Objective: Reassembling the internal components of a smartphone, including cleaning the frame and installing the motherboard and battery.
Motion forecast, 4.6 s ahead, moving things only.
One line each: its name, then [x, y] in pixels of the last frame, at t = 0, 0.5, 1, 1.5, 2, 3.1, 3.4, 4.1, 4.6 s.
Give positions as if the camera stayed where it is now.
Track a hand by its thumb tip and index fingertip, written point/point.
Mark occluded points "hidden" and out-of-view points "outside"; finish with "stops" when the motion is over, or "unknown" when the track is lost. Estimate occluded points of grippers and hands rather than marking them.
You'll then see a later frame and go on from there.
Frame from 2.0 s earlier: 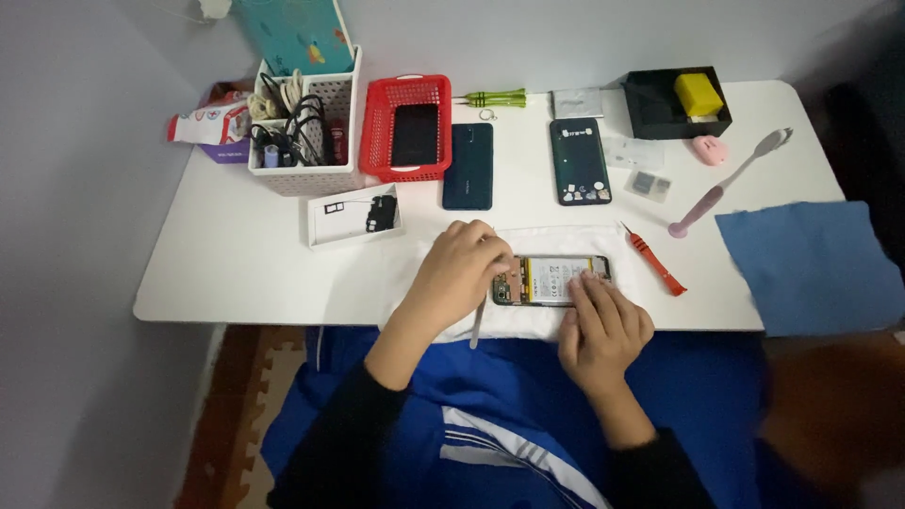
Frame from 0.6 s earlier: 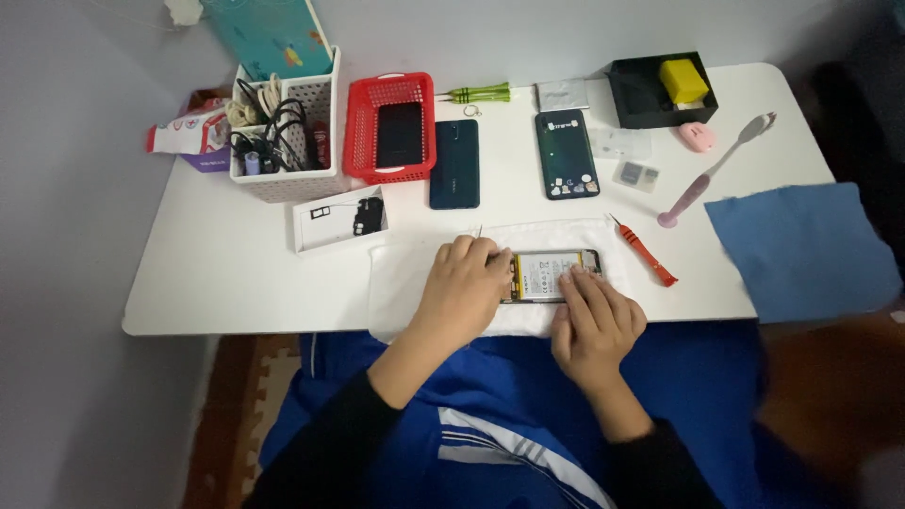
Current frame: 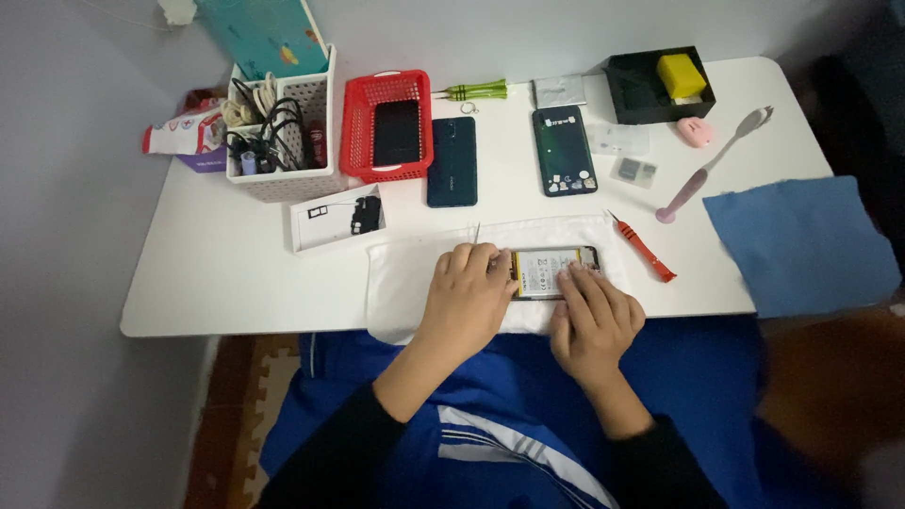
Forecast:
left hand: [514, 283]/[507, 256] [522, 289]/[511, 259] [521, 290]/[510, 259] [542, 301]/[510, 260] [539, 299]/[508, 259] [535, 294]/[511, 256] [536, 294]/[510, 253] [547, 301]/[511, 255] [556, 297]/[511, 255]

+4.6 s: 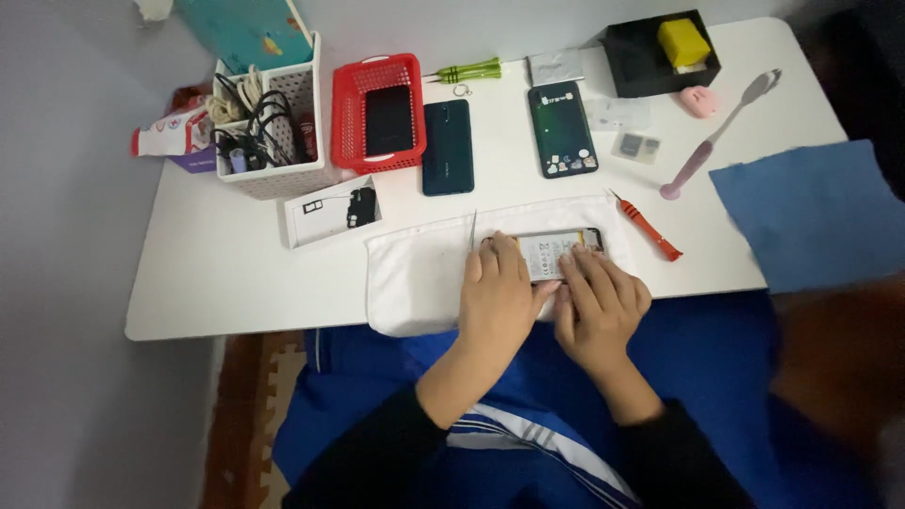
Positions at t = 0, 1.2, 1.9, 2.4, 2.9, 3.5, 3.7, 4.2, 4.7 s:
thin black antenna cable: [332, 197] [332, 197] [332, 197] [332, 197] [332, 197] hidden hidden hidden [528, 231]
left hand: [558, 280]/[510, 240] [554, 289]/[512, 244] [459, 253]/[442, 222] [300, 217]/[300, 204] [331, 207]/[326, 199] [344, 203]/[343, 204] [335, 200]/[331, 199] [468, 249]/[475, 249] [494, 230]/[492, 226]
right hand: [568, 283]/[561, 258] [570, 283]/[560, 258] [569, 286]/[560, 260] [568, 282]/[558, 260] [570, 283]/[558, 258] [569, 283]/[559, 259] [567, 283]/[559, 257] [565, 275]/[570, 242] [567, 225]/[565, 210]

